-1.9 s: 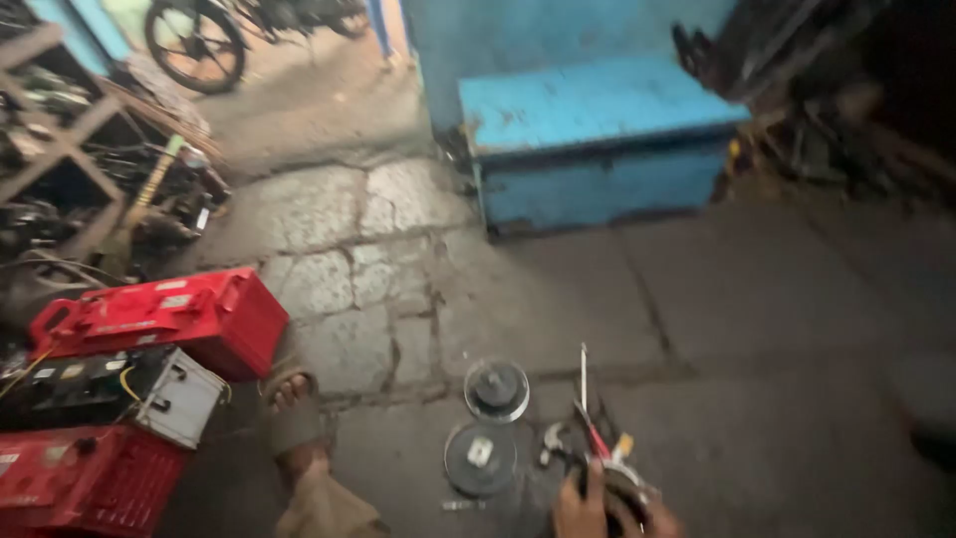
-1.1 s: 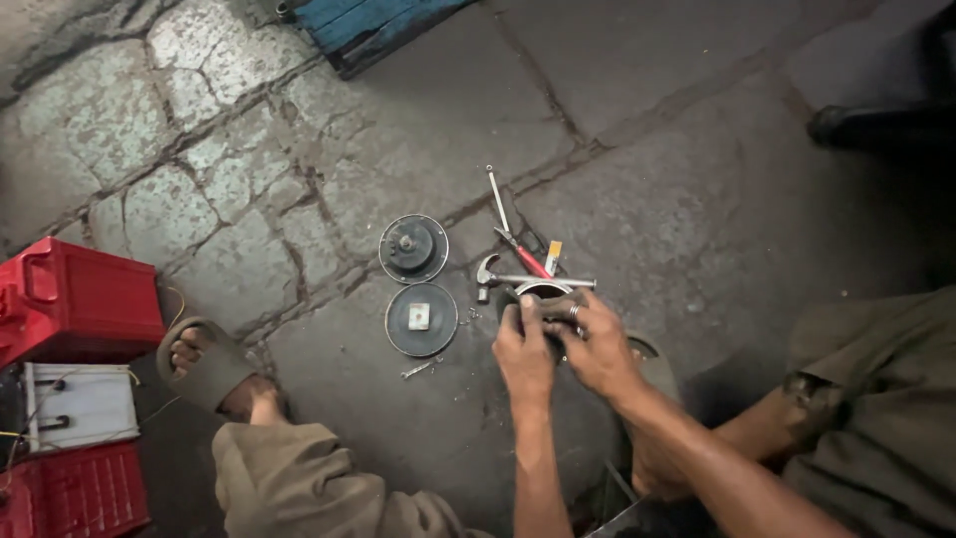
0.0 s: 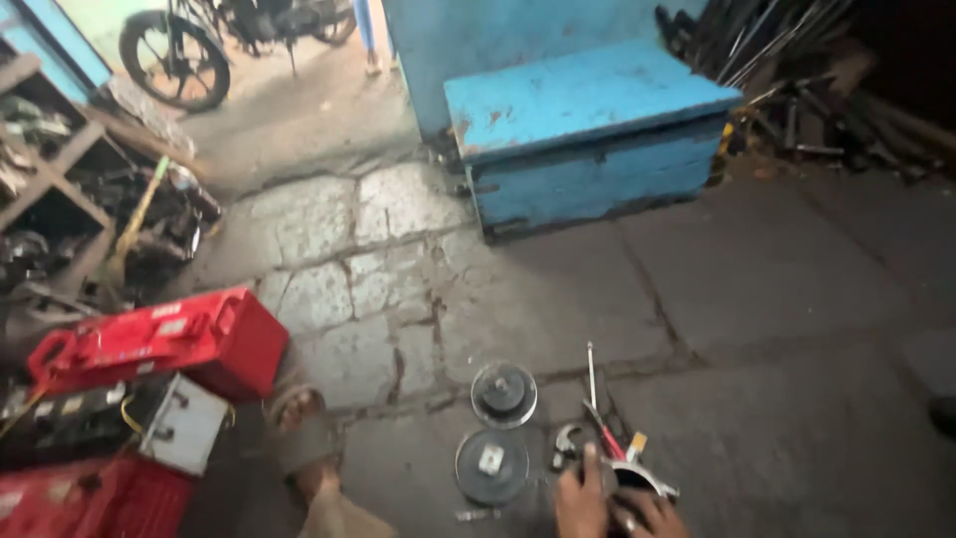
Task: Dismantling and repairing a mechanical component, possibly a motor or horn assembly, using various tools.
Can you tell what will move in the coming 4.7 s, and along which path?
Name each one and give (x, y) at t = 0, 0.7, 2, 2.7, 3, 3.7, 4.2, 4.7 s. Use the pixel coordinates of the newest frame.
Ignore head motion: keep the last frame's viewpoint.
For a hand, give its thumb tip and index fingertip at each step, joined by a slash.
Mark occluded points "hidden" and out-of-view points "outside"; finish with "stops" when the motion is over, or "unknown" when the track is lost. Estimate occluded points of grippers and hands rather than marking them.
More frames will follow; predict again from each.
round grey metal horn housing: (603, 496) (595, 497) (599, 489) (609, 473) (592, 463) (612, 471) (621, 513) (615, 510)
worn piece of sandpaper: (635, 498) (622, 507) (629, 480) (622, 444) (625, 448) (628, 471) (630, 489) (632, 470)
left hand: (594, 441)/(597, 455) (572, 443)/(592, 467) (571, 447)/(579, 457) (598, 406)/(610, 443) (646, 489)/(623, 477) (658, 518)/(620, 457) (606, 456)/(610, 468) (605, 488)/(599, 482)
right hand: (630, 505)/(617, 484) outside/(600, 500) (645, 508)/(624, 479) (633, 466)/(614, 439) (629, 460)/(615, 436) (617, 425)/(623, 427) (642, 510)/(622, 482) (642, 496)/(619, 469)

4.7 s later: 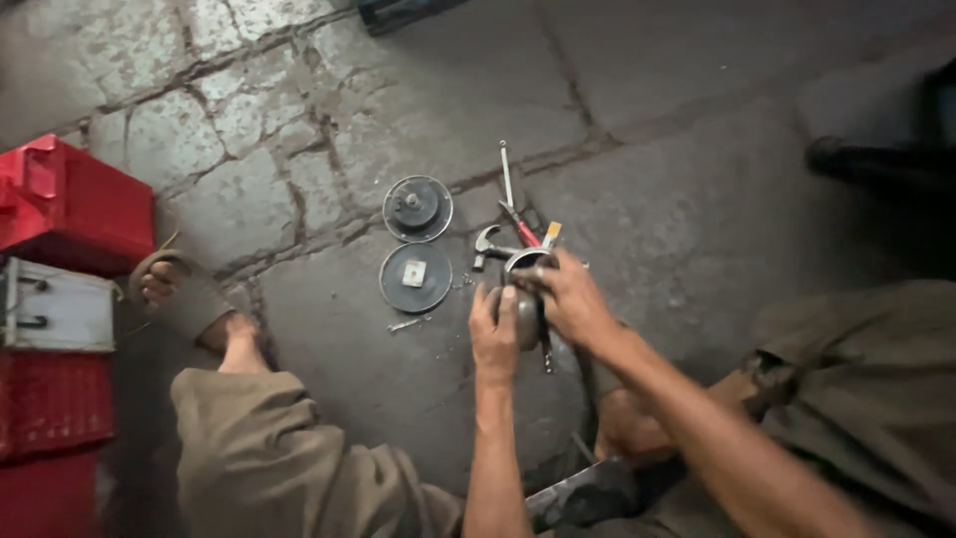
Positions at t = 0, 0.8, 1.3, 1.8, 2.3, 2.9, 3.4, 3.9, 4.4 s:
round grey metal horn housing: (520, 314) (521, 335) (516, 328) (521, 349) (517, 338) (516, 343) (521, 346) (517, 345) (511, 342)
worn piece of sandpaper: (532, 275) (543, 311) (520, 292) (535, 319) (528, 300) (528, 310) (532, 317) (526, 313) (521, 310)
left hand: (509, 297)/(504, 292) (515, 318)/(516, 316) (498, 331)/(506, 326) (501, 326)/(506, 317) (501, 332)/(510, 333) (495, 324)/(508, 332) (497, 323)/(511, 331) (495, 327)/(508, 340) (489, 322)/(503, 332)
right hand: (543, 296)/(519, 277) (542, 323)/(522, 300) (523, 312)/(507, 297) (539, 334)/(515, 312) (537, 321)/(514, 304) (541, 326)/(514, 305) (541, 334)/(521, 313) (542, 332)/(513, 313) (532, 324)/(511, 305)

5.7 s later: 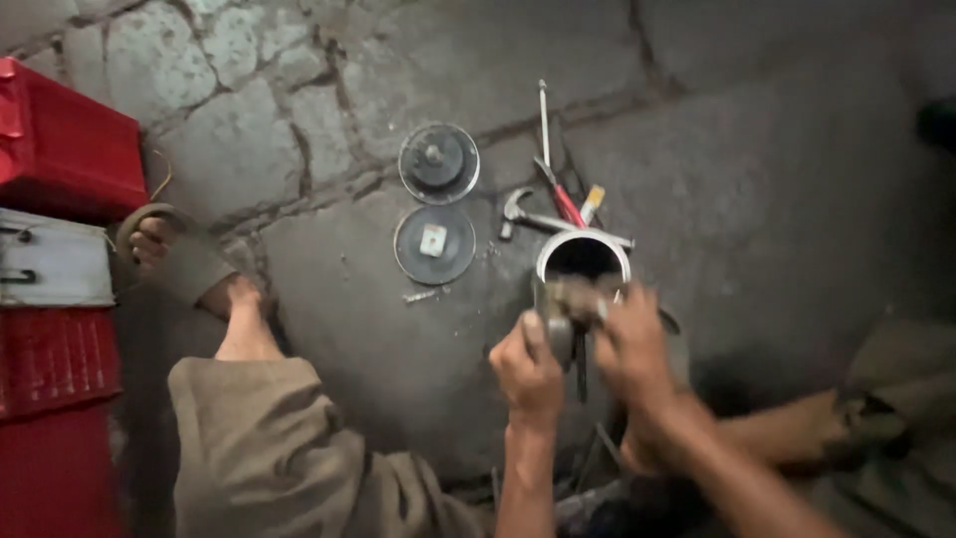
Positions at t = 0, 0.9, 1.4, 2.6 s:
round grey metal horn housing: (559, 332) (566, 313) (558, 331) (538, 319)
worn piece of sandpaper: (580, 296) (595, 266) (572, 299) (613, 282)
left hand: (539, 302)/(552, 319) (540, 314)/(553, 333) (529, 306)/(543, 326) (507, 286)/(515, 299)
right hand: (603, 318)/(573, 294) (607, 309)/(576, 281) (593, 317)/(562, 296) (633, 273)/(610, 272)

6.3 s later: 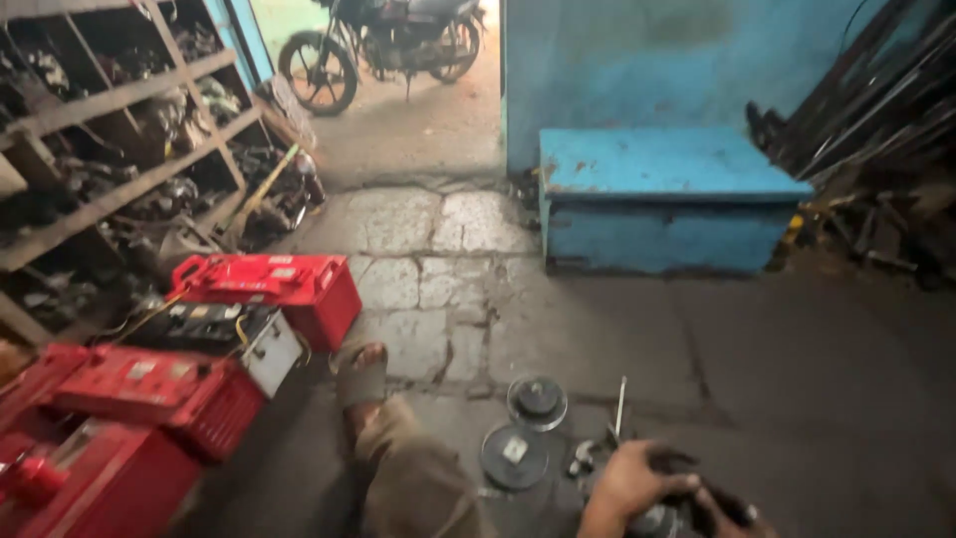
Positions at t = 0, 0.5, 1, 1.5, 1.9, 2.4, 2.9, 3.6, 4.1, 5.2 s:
round grey metal horn housing: (660, 501) (644, 522) (637, 509) (631, 494) (626, 492) (629, 491) (631, 485) (629, 485) (634, 491) (638, 488)
worn piece of sandpaper: (720, 505) (700, 520) outside (679, 507) (678, 496) (686, 519) (680, 487) (676, 498) (683, 508) (689, 537)
left hand: (682, 475)/(676, 456) (672, 497)/(670, 487) (639, 515)/(618, 464) outside/(637, 460) outside/(639, 462) (638, 534)/(641, 454) (639, 537)/(641, 458) outside/(638, 459) outside/(626, 452) (656, 536)/(616, 452)
right hand: (677, 504)/(672, 500) (679, 506)/(684, 502) (675, 524)/(682, 525) (670, 498)/(679, 493) (668, 495)/(675, 492) (668, 490)/(680, 494) (671, 490)/(682, 494) (662, 504)/(676, 505) (661, 498)/(669, 491) (672, 523)/(676, 524)

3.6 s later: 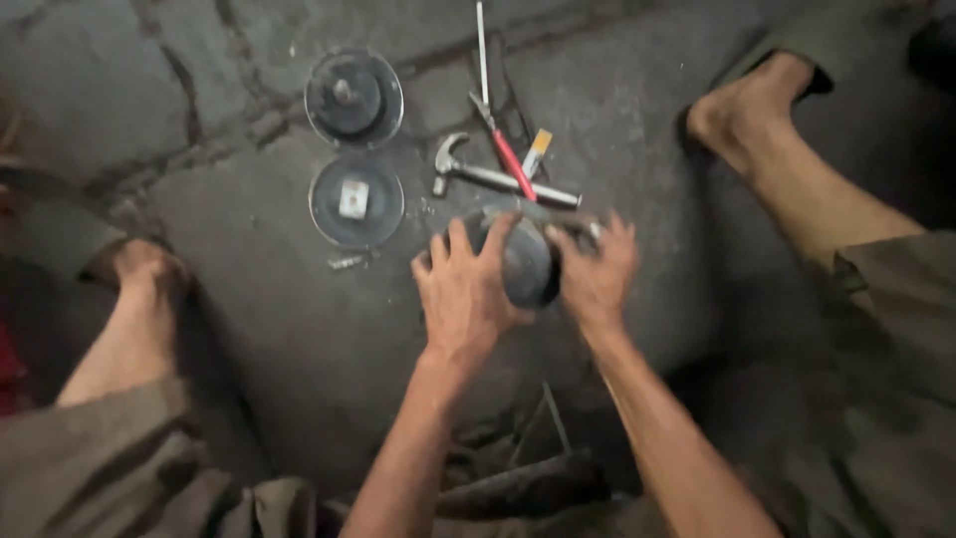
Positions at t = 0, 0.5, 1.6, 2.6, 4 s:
round grey metal horn housing: (509, 260) (517, 266) (521, 264) (522, 288) (529, 323)
worn piece of sandpaper: (577, 239) (587, 251) (596, 285) (598, 313) (597, 272)
left hand: (529, 328)/(514, 222) (532, 328)/(495, 217) (553, 315)/(480, 223) (564, 294)/(475, 227) (508, 295)/(495, 315)
right hand: (559, 256)/(577, 247) (557, 250)/(566, 234) (573, 275)/(579, 273) (588, 298)/(576, 293) (573, 280)/(576, 278)

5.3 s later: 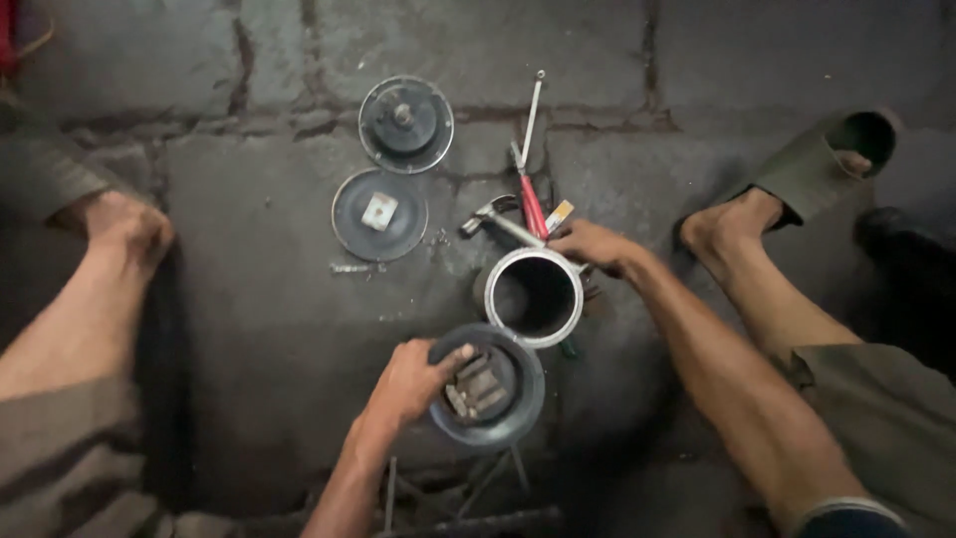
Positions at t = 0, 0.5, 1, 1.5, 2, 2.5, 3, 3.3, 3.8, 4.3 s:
steel claw hammer: (515, 230) (721, 251) (557, 393) (574, 392) (556, 395) (564, 376) (596, 382) (578, 380) (600, 377) (563, 387)
left hand: (473, 350)/(461, 358) (476, 351)/(465, 357) (480, 351)/(466, 360) (478, 353)/(461, 362) (477, 348)/(457, 360) (476, 344)/(457, 356) (474, 345)/(453, 356) (474, 345)/(452, 356) (477, 338)/(450, 343) (476, 335)/(457, 321)
right hand: (544, 256)/(549, 259) (694, 352)/(684, 307) (592, 420)/(582, 437) (587, 413)/(583, 429) (591, 409)/(587, 426) (588, 398)/(593, 413) (600, 401)/(596, 408) (590, 403)/(593, 420) (600, 401)/(602, 413) (598, 393)/(605, 401)

